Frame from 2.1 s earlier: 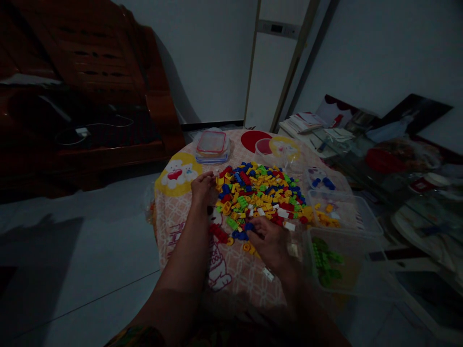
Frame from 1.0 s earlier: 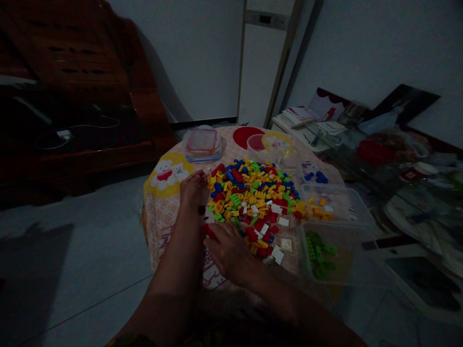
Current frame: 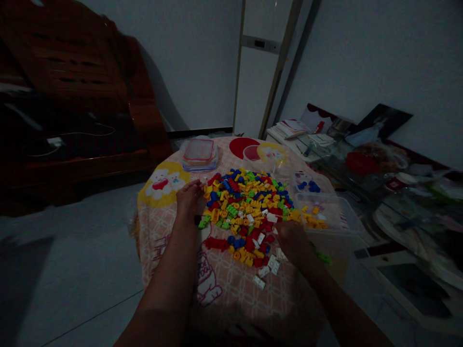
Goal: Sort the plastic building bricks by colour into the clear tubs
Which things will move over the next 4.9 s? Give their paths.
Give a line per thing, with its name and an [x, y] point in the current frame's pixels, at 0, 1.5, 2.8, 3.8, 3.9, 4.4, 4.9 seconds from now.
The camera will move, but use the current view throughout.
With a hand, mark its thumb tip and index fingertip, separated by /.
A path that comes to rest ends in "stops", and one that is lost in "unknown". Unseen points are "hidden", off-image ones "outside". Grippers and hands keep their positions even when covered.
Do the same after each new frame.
white brick: [260, 282] [260, 282] [260, 282] [252, 250] [251, 247] [270, 258] [267, 259]

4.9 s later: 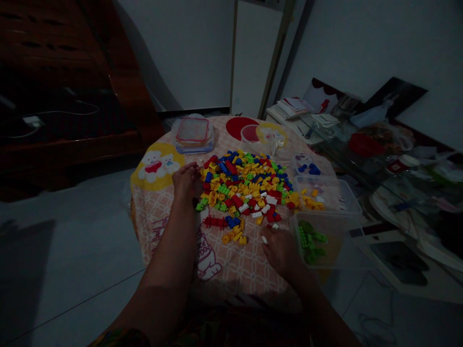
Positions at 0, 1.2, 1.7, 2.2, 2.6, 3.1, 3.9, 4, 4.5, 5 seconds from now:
white brick: hidden [270, 200] [270, 200] [268, 199] [283, 157] hidden hidden hidden hidden hidden
white brick: hidden [263, 211] [263, 211] [263, 211] [263, 211] [263, 211] [262, 209] [262, 209] [273, 186] [282, 147]
right hand: [266, 244]/[260, 239] [278, 180]/[275, 179] [273, 205]/[268, 205] [273, 202]/[272, 205] [284, 160]/[286, 159] [277, 179]/[272, 178] [258, 213]/[259, 205] [263, 213]/[260, 206] [272, 190]/[269, 185] [285, 152]/[284, 146]

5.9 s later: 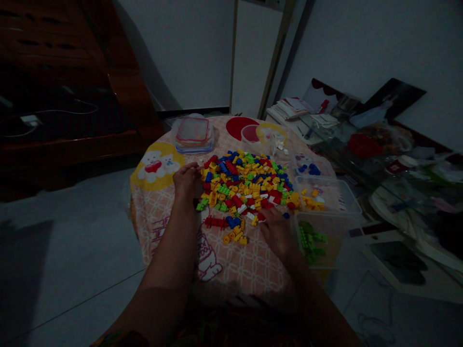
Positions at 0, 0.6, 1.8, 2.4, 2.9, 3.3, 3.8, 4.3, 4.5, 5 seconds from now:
white brick: [250, 216] [250, 216] [250, 216] [250, 216] [250, 216] [246, 215] [249, 215] [269, 169] [283, 150] hidden
right hand: [264, 221]/[257, 214] [278, 219]/[269, 215] [264, 213]/[259, 209] [291, 149]/[289, 144] [289, 162]/[284, 159] [252, 214]/[250, 219] [251, 218]/[253, 220] [273, 174]/[272, 173] [286, 156]/[284, 155] [264, 172]/[259, 171]

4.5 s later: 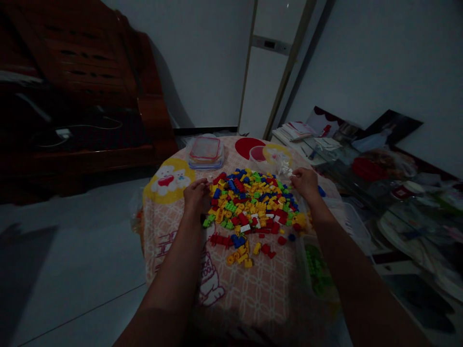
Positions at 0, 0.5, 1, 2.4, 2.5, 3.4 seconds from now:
long red brick: [221, 240] [221, 240] [218, 243] hidden hidden [266, 167]
right hand: [292, 176]/[290, 175] [272, 191]/[266, 190] [225, 246]/[224, 245] [239, 211]/[238, 214] [239, 219]/[240, 221] [265, 169]/[269, 170]

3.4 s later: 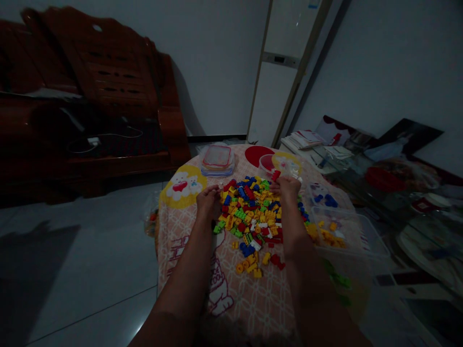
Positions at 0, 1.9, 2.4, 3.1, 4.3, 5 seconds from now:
red brick: [277, 261] [277, 261] [272, 256] [277, 248] hidden hidden
right hand: [275, 177]/[279, 178] [286, 238]/[281, 235] [266, 253]/[264, 246] [284, 249]/[280, 232] [261, 210]/[259, 198] unknown

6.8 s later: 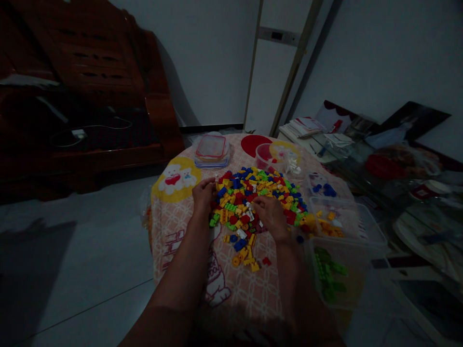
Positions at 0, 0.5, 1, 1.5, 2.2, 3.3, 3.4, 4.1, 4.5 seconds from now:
small red brick: hidden hidden hidden [249, 201] [282, 148] hidden hidden hidden hidden
right hand: [254, 204]/[250, 204] [254, 201]/[252, 202] [262, 193]/[261, 196] [249, 202]/[248, 199] [285, 150]/[289, 144] [263, 231]/[258, 232] [260, 231]/[255, 233] [240, 232]/[233, 223] [256, 218]/[249, 214]

